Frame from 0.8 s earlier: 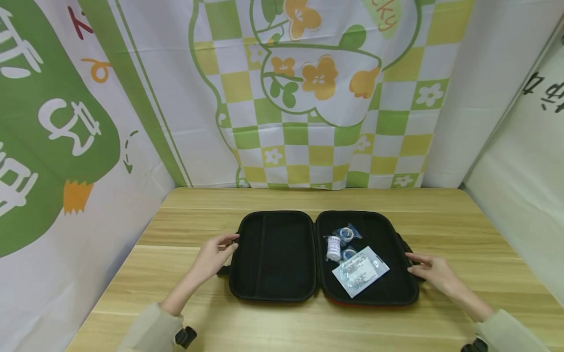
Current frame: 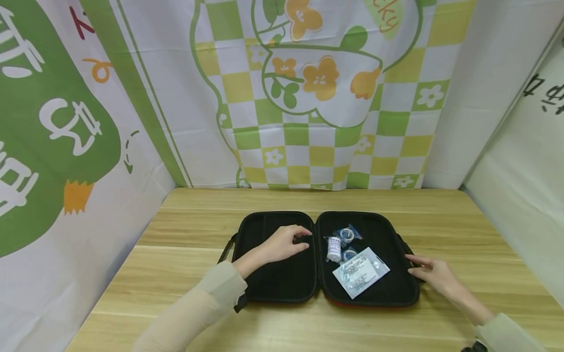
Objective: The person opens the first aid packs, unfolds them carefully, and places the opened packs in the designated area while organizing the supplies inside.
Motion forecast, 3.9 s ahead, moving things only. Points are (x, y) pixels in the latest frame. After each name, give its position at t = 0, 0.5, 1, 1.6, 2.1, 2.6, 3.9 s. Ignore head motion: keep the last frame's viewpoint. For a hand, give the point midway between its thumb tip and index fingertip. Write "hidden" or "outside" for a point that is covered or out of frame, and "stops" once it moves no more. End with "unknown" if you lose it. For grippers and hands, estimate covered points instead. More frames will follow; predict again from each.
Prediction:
wrapped white bandage roll: (334, 248) (334, 248) (335, 249) (335, 249) (335, 248) (323, 242) (272, 234)
left hand: (313, 239) (334, 242) (337, 244) (339, 246) (339, 245) (327, 239) (277, 231)

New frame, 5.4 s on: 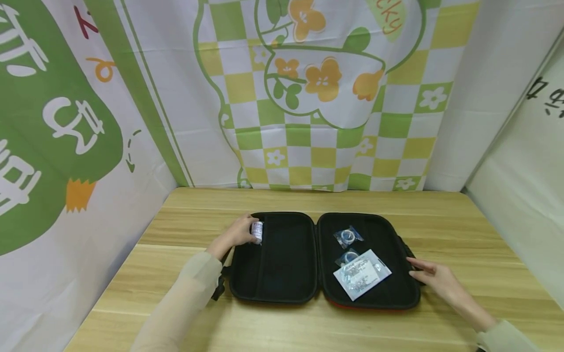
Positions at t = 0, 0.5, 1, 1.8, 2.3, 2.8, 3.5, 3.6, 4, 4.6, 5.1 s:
wrapped white bandage roll: (257, 232) (260, 231) (264, 233) (267, 234) (273, 234) stops
left hand: (262, 229) (265, 230) (271, 230) (268, 230) (271, 230) (271, 230) (271, 226) (272, 225) (289, 227) (330, 245) (357, 266)

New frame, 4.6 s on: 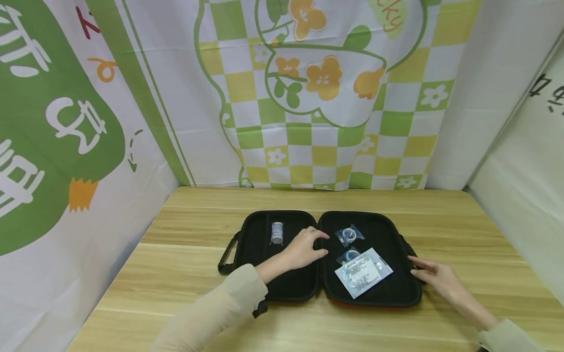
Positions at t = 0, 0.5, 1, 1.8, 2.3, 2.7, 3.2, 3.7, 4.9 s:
teal and white flat packet: (364, 273) (364, 273) (365, 273) (366, 272) (365, 270) (360, 260) (354, 255) (344, 247) (296, 237)
left hand: (331, 243) (358, 264) (366, 278) (366, 280) (364, 278) (357, 263) (344, 248) (331, 241) (287, 235)

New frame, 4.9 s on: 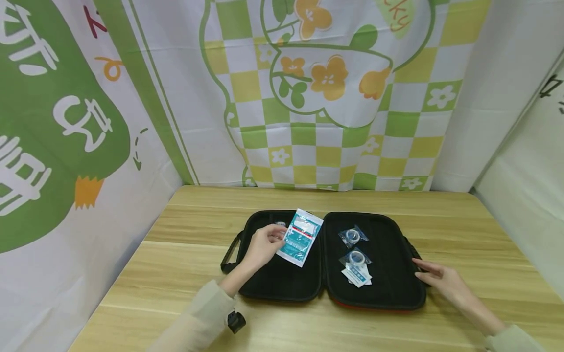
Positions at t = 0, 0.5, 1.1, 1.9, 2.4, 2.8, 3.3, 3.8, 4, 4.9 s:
teal and white flat packet: (300, 238) (275, 238) (249, 245) (248, 257) (254, 262) (261, 266) (273, 272) (276, 272) (278, 272) (283, 272)
left hand: (290, 235) (266, 238) (242, 245) (241, 255) (248, 259) (254, 265) (264, 270) stops

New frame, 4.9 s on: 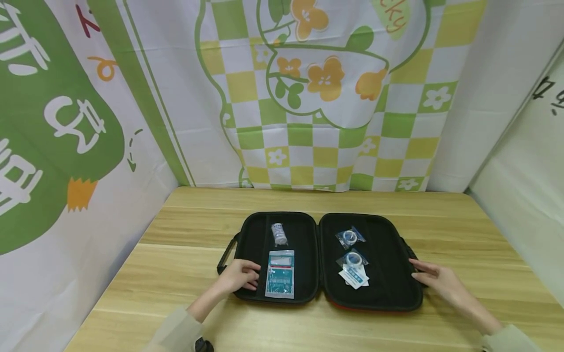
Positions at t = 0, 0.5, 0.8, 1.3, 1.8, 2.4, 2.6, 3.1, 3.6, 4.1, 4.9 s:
tape roll in clear wrapper: (350, 237) (350, 237) (350, 237) (350, 237) (350, 237) (349, 237) (349, 238) (349, 239) (352, 235) (362, 231) (383, 229)
left hand: (263, 271) (255, 259) (247, 252) (242, 249) stops
right hand: (412, 264) (406, 250) (389, 241) (368, 235) (357, 233) (353, 235) (353, 237) (353, 239) (356, 235) (366, 231) (386, 229)

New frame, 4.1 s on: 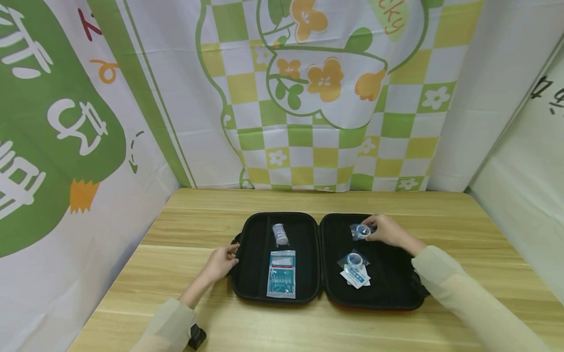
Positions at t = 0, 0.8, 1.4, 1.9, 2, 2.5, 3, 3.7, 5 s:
tape roll in clear wrapper: (363, 231) (384, 228) (381, 231) (379, 231) (376, 232) (370, 233) (366, 231) (363, 232) (360, 231)
right hand: (367, 231) (387, 229) (385, 231) (383, 232) (381, 233) (375, 232) (371, 229) stops

